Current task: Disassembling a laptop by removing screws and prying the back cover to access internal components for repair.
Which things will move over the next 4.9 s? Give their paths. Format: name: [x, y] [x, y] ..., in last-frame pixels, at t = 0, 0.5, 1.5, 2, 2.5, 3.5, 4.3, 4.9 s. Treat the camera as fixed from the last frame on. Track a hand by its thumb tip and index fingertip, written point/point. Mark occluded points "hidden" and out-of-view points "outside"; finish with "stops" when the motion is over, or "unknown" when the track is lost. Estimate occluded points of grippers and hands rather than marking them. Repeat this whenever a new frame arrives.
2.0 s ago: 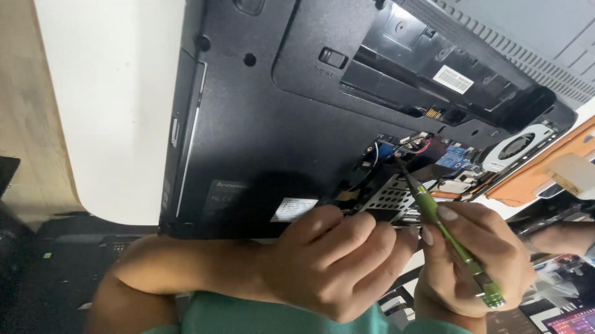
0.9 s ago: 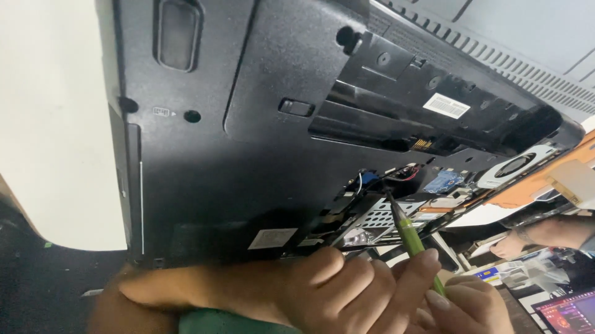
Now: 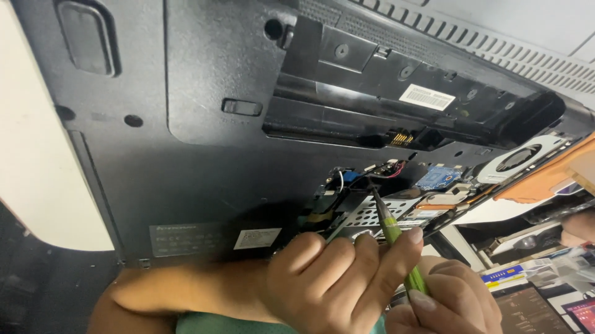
left hand: [412, 261]/[420, 228] [410, 270]/[412, 231] [413, 264]/[410, 239] [405, 258]/[396, 242] [413, 280]/[410, 247] [416, 267]/[407, 248] [426, 255]/[428, 240] [418, 291]/[421, 255]
right hand: [413, 289]/[420, 299] [416, 277]/[428, 296] unknown

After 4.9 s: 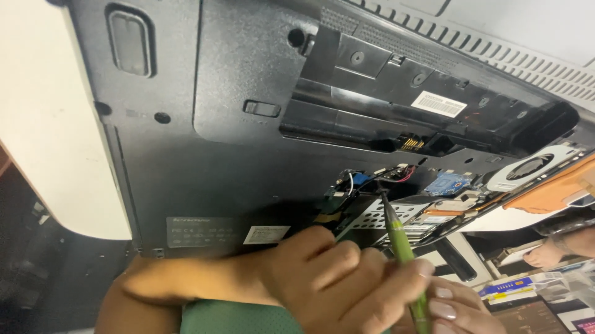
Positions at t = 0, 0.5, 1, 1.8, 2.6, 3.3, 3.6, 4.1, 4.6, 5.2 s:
green precision screwdriver: [409, 267] [415, 278] [415, 294] outside outside outside outside outside outside outside
left hand: [418, 299]/[423, 264] [429, 285]/[436, 252] [420, 299]/[424, 259] [416, 308]/[416, 282] [398, 303]/[398, 278] [401, 301]/[399, 276] [397, 286]/[397, 273] [399, 294]/[405, 279] [393, 283]/[398, 271] [392, 311]/[395, 271]
right hand: [429, 276]/[432, 299] [413, 275]/[429, 296] [407, 305]/[437, 314] [444, 326]/outside [409, 325]/outside outside [409, 296]/outside [399, 316]/outside [407, 310]/outside [397, 289]/[428, 280]

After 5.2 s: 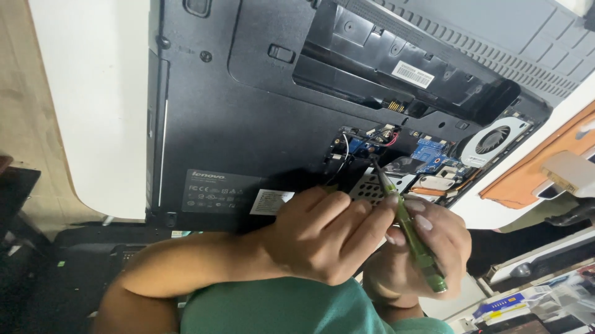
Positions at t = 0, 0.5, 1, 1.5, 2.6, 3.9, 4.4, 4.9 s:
green precision screwdriver: [410, 230] [420, 223] [421, 221] [420, 215] [342, 118] [492, 52] outside [357, 190]
dark metal tweezers: hidden hidden hidden hidden hidden [504, 251] [478, 222] [459, 185]
left hand: [393, 230]/[393, 202] [370, 210]/[370, 200] [372, 207]/[367, 199] [372, 205]/[369, 198] [378, 204]/[361, 200] [391, 207]/[389, 214] outside [328, 176]/[302, 150]
right hand: [395, 233]/[422, 222] [410, 228]/[428, 221] [416, 223]/[445, 220] [415, 210]/[434, 212] [427, 198]/[436, 203] [392, 183]/[394, 179] [463, 236]/[475, 231] [450, 200]/[461, 199]

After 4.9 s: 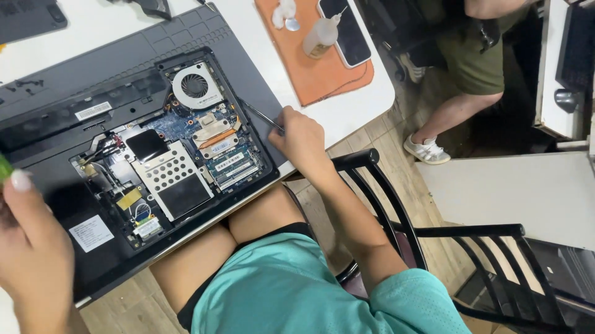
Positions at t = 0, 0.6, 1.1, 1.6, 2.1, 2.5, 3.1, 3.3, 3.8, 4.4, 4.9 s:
green precision screwdriver: [5, 172] [9, 243] [16, 244] [27, 247] [28, 243] [26, 244] [21, 245] [16, 243] outside outside outside
dark metal tweezers: [266, 120] [195, 124] [134, 129] [102, 140] [75, 134] [62, 132] [52, 124] [35, 77] [68, 29] outside outside
left hand: [17, 182]/[36, 188] [34, 251]/[43, 240] [51, 252]/[62, 240] [46, 262]/[66, 245] [40, 261]/[65, 244] [41, 261]/[62, 243] [40, 261]/[60, 244] [40, 258]/[57, 243] [23, 259]/[44, 243] [27, 262]/[41, 243] [20, 265]/[35, 247]
right hand: [275, 132]/[282, 124] [176, 138]/[180, 129] [136, 144]/[144, 134] [127, 150]/[132, 140] [111, 144]/[119, 140] [106, 138]/[121, 136] [105, 132]/[121, 127] [91, 65]/[115, 70] [97, 56]/[93, 44] [29, 76]/[29, 67] outside

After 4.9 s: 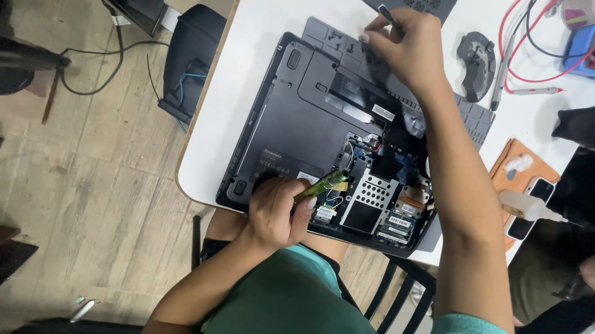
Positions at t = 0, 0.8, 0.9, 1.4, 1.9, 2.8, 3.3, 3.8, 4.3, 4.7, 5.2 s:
green precision screwdriver: [319, 186] [317, 189] [312, 190] [310, 186] [309, 184] [318, 197] [382, 255] [394, 245] [404, 258] [450, 273] [463, 250]
dark metal tweezers: [390, 20] [495, 147] [510, 165] [492, 249] [470, 227] [453, 212] stops
left hand: [310, 201]/[309, 188] [309, 203]/[308, 188] [305, 204]/[304, 189] [302, 204]/[299, 185] [301, 205]/[302, 189] [301, 213]/[303, 199] [367, 266]/[361, 243] [353, 241]/[347, 242] [368, 261]/[369, 252] [331, 243]/[334, 242] [264, 185]/[246, 158]

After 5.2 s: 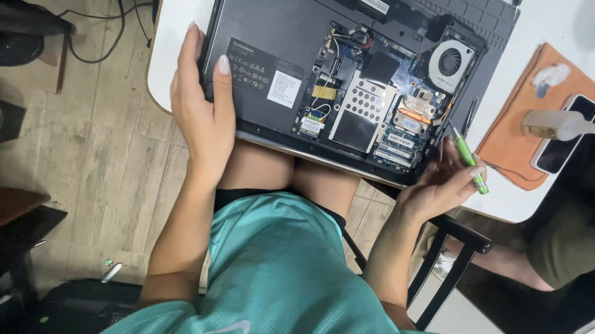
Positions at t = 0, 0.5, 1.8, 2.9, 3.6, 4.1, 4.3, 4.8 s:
black Lenovo laptop: [335, 54] [336, 47] [328, 37] [328, 37] [332, 48] [336, 42] [337, 42] [349, 41]
green precision screwdriver: [468, 159] [462, 148] [370, 78] [465, 153] [460, 172] [461, 175] [461, 175] [396, 218]
left hand: [218, 61]/[194, 28] [222, 60]/[217, 34] [268, 48]/[277, 54] [266, 54]/[276, 55] [281, 52]/[284, 55] [286, 51]/[287, 53] [285, 51]/[286, 53] [377, 162]/[379, 160]
right hand: [477, 172]/[468, 154] [474, 160]/[467, 147] [370, 74]/[377, 80] [491, 155]/[474, 148] [484, 176]/[466, 169] [487, 177]/[467, 174] [486, 177]/[466, 174] [401, 220]/[393, 210]

